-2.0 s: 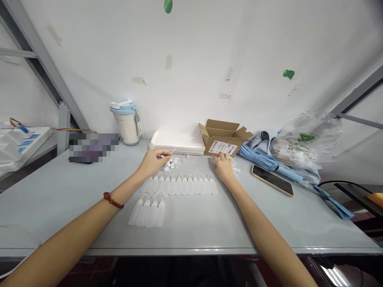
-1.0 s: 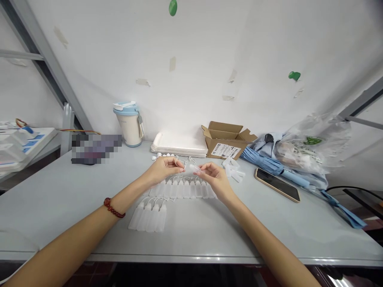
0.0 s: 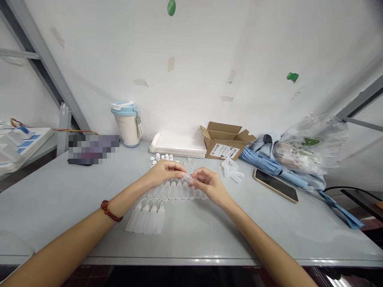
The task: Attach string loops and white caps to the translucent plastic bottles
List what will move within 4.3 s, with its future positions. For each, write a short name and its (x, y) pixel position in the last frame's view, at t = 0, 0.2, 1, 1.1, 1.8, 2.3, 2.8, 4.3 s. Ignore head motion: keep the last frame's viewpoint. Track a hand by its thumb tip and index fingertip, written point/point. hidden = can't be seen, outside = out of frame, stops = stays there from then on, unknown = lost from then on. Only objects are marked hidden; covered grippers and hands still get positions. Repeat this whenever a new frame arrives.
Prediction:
translucent plastic bottle: (189, 179) (189, 179) (190, 174) (191, 173) (190, 178) (190, 185) (172, 214) (167, 221)
thin clear string loop: (184, 173) (185, 174) (185, 165) (185, 165) hidden hidden hidden hidden
left hand: (186, 174)/(187, 174) (186, 176)/(187, 174) (184, 170)/(183, 171) (183, 169)/(182, 172) (191, 189)/(194, 175) (186, 188)/(195, 178) (166, 221)/(179, 206) (157, 230)/(174, 216)
right hand: (190, 181)/(194, 179) (189, 182)/(192, 177) (190, 178)/(188, 169) (190, 177)/(189, 169) (189, 177)/(192, 172) (188, 178)/(191, 178) (176, 206)/(181, 212) (174, 223)/(175, 224)

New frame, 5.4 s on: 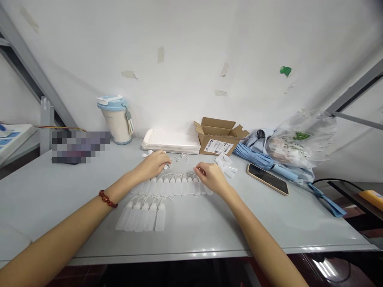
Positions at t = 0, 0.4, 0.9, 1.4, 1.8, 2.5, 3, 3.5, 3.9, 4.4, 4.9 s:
translucent plastic bottle: hidden hidden (220, 164) (216, 166) (214, 166) (200, 168) (190, 174) (187, 174) (188, 174) (186, 176) (183, 177)
thin clear string loop: (170, 163) (166, 155) (166, 152) (165, 152) (168, 154) (177, 161) (179, 168) (180, 169) (181, 170) (181, 171) (177, 172)
left hand: (167, 162)/(172, 166) (165, 155)/(168, 155) (165, 153)/(164, 152) (166, 152)/(163, 152) (167, 154)/(164, 154) (174, 163)/(173, 165) (177, 167)/(177, 169) (180, 169)/(181, 170) (183, 169)/(182, 171) (182, 172)/(180, 176) (178, 171)/(175, 181)
right hand: (196, 168)/(196, 174) (205, 162)/(203, 165) (223, 160)/(220, 158) (219, 161)/(218, 161) (211, 165)/(212, 163) (197, 169)/(196, 166) (187, 177)/(186, 172) (185, 178)/(181, 169) (186, 176)/(183, 169) (184, 178)/(180, 170) (183, 180)/(174, 171)

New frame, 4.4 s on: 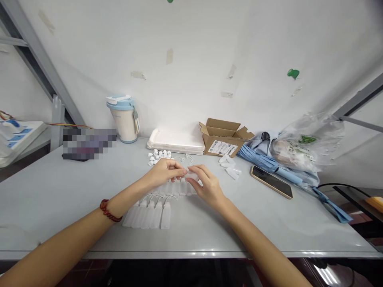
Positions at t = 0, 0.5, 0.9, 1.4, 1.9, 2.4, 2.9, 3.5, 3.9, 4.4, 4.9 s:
translucent plastic bottle: (191, 175) (188, 177) (191, 171) (190, 175) (184, 186) (174, 216) stops
thin clear string loop: (186, 171) (182, 172) (187, 162) hidden hidden hidden hidden hidden (178, 197) stops
left hand: (188, 172)/(186, 175) (183, 171)/(181, 180) (181, 156)/(186, 172) (190, 181)/(195, 167) (186, 195)/(188, 180) (176, 231)/(177, 208) (174, 228)/(178, 209) (175, 229)/(179, 211) (171, 160)/(173, 161) (163, 164)/(173, 165) (162, 162)/(174, 158)
right hand: (190, 178)/(186, 169) (189, 179)/(180, 171) (191, 171)/(188, 168) (193, 169)/(191, 168) (184, 181)/(186, 181) (180, 212)/(185, 219) (181, 214)/(184, 219) (180, 214)/(183, 218) (205, 164)/(203, 169) (225, 161)/(220, 161) (227, 164)/(225, 161)

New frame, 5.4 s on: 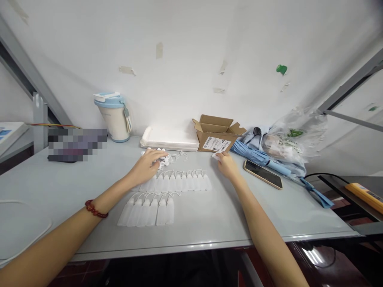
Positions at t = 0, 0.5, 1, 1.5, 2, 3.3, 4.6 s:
translucent plastic bottle: (217, 158) (191, 166) (184, 169) (184, 166) (184, 167) (187, 168) (179, 170)
thin clear string loop: (168, 155) (172, 157) (178, 159) (180, 159) (180, 159) (184, 154) (180, 157)
left hand: (159, 161)/(169, 156) (163, 161)/(171, 156) (168, 166)/(178, 160) (171, 171)/(181, 166) (171, 170)/(181, 164) (178, 170)/(178, 159) (176, 176)/(183, 161)
right hand: (220, 161)/(215, 156) (191, 168)/(186, 161) (183, 173)/(180, 162) (184, 170)/(181, 162) (184, 171)/(181, 164) (189, 164)/(185, 162) (181, 174)/(182, 165)

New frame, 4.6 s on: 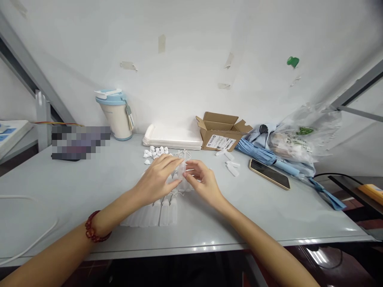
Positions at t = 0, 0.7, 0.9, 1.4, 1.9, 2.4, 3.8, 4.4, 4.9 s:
translucent plastic bottle: (183, 170) (183, 170) (183, 170) (183, 170) (183, 171) (182, 173) (182, 212) stops
left hand: (180, 175)/(186, 161) (180, 175)/(183, 166) (182, 176)/(183, 165) (181, 176)/(184, 163) (180, 177)/(183, 165) (181, 179)/(185, 167) (181, 226)/(185, 207) stops
right hand: (185, 174)/(186, 164) (186, 173)/(186, 165) (186, 173)/(186, 164) (186, 174)/(186, 165) (187, 175)/(185, 165) (186, 174)/(184, 169) (189, 210)/(192, 215) (188, 213)/(193, 219) (187, 215)/(192, 221)

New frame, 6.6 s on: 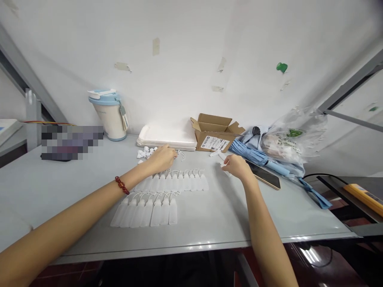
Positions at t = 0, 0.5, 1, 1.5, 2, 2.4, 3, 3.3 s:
translucent plastic bottle: (222, 163) (223, 165) (208, 161) (184, 166) (186, 165) (189, 164) (187, 167) (185, 169)
left hand: (170, 157)/(177, 159) (164, 155)/(175, 147) (161, 159)/(174, 148) (169, 172)/(187, 161) (171, 175)/(189, 161) (172, 176)/(191, 163) (181, 172)/(184, 156) (184, 178)/(186, 158)
right hand: (225, 169)/(224, 165) (227, 171)/(226, 168) (205, 163)/(205, 163) (185, 169)/(185, 168) (186, 166)/(183, 162) (188, 163)/(185, 158) (189, 164)/(184, 159) (188, 166)/(182, 162)

